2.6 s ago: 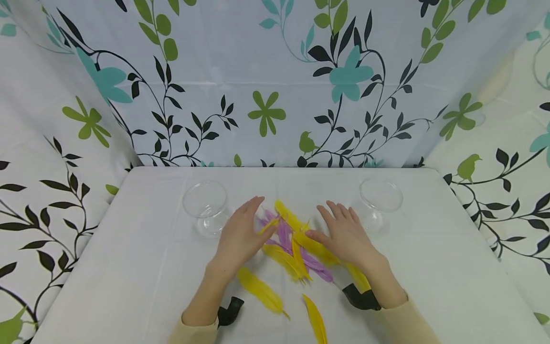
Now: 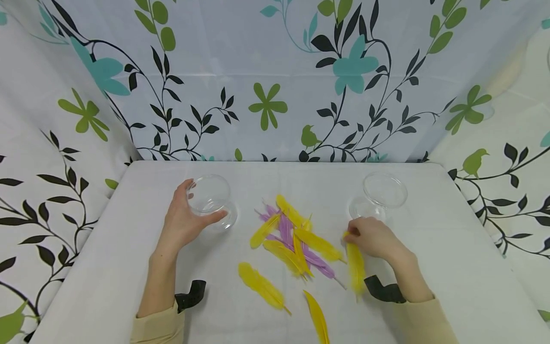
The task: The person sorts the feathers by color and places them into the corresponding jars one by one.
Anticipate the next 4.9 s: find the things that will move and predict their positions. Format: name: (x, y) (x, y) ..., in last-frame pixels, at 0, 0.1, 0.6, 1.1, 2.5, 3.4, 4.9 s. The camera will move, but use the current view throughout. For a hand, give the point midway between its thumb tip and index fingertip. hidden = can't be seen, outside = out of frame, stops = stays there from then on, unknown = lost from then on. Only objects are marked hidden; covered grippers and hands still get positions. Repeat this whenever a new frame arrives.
yellow feather: (355, 265) (353, 265) (334, 250) (327, 251) (251, 184) (221, 192) (218, 210)
right hand: (341, 239) (341, 239) (333, 227) (329, 223) (271, 169) (239, 179) (225, 202)

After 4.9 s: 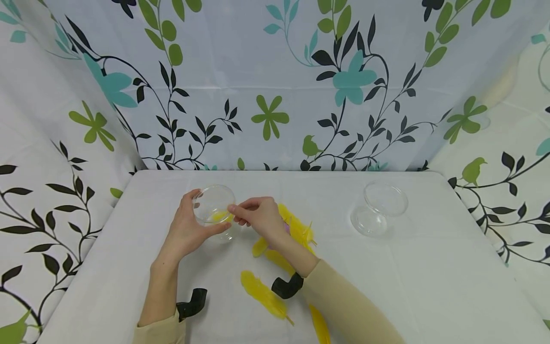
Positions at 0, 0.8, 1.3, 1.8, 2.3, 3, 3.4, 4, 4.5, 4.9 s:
yellow feather: hidden hidden (305, 244) (305, 244) (305, 244) (309, 235) (312, 229) (311, 225) (308, 221) (293, 213)
right hand: (228, 209) (282, 205) (310, 209) (309, 218) (305, 221) (310, 216) (316, 209) (324, 202) (322, 198) (310, 192)

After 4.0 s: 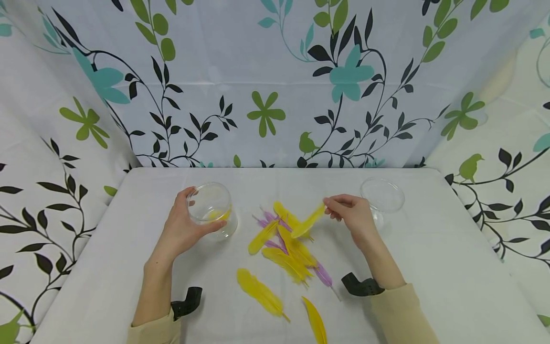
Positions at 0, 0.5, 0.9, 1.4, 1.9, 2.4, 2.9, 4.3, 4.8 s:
yellow feather: (308, 223) (304, 219) (289, 211) (268, 198) (242, 189) (226, 195) (217, 208) (224, 214) (224, 214)
right hand: (320, 200) (318, 196) (306, 190) (285, 177) (261, 171) (244, 177) (229, 189) (268, 197) (298, 209)

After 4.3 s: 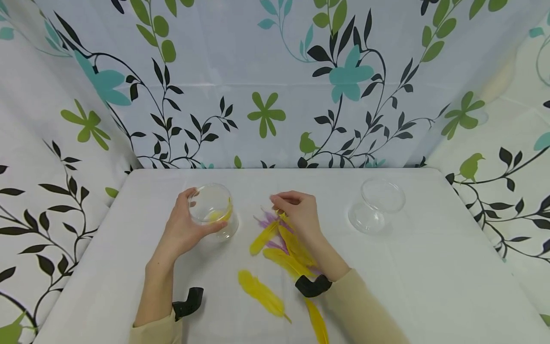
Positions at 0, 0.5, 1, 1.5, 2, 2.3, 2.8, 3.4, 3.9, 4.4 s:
yellow feather: (293, 221) (293, 221) (293, 221) (293, 221) (292, 221) (293, 218) (298, 209) (302, 197) (286, 189) (260, 186)
right hand: (268, 197) (298, 209) (310, 227) (309, 239) (307, 241) (310, 235) (317, 226) (321, 215) (307, 208) (285, 204)

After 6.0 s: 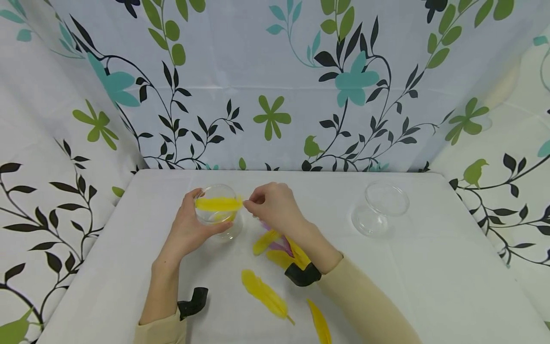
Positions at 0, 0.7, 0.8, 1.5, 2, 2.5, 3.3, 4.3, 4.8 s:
yellow feather: (218, 204) (221, 216) (222, 216) (226, 214) stops
yellow feather: (266, 240) (266, 240) (266, 240) (266, 240) (266, 240) (266, 240) (268, 236) (273, 213) (266, 193)
right hand: (241, 206) (227, 212) (228, 212) (256, 209) (277, 209) (284, 216) (283, 220) (292, 203) (288, 186)

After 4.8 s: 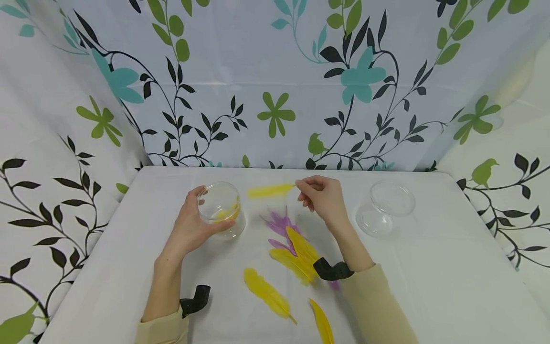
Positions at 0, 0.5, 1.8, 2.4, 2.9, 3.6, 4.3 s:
yellow feather: (269, 191) (249, 185) (221, 207) (231, 205) stops
right hand: (292, 184) (272, 178) (233, 197) (247, 200) (278, 207) (316, 236) (321, 274)

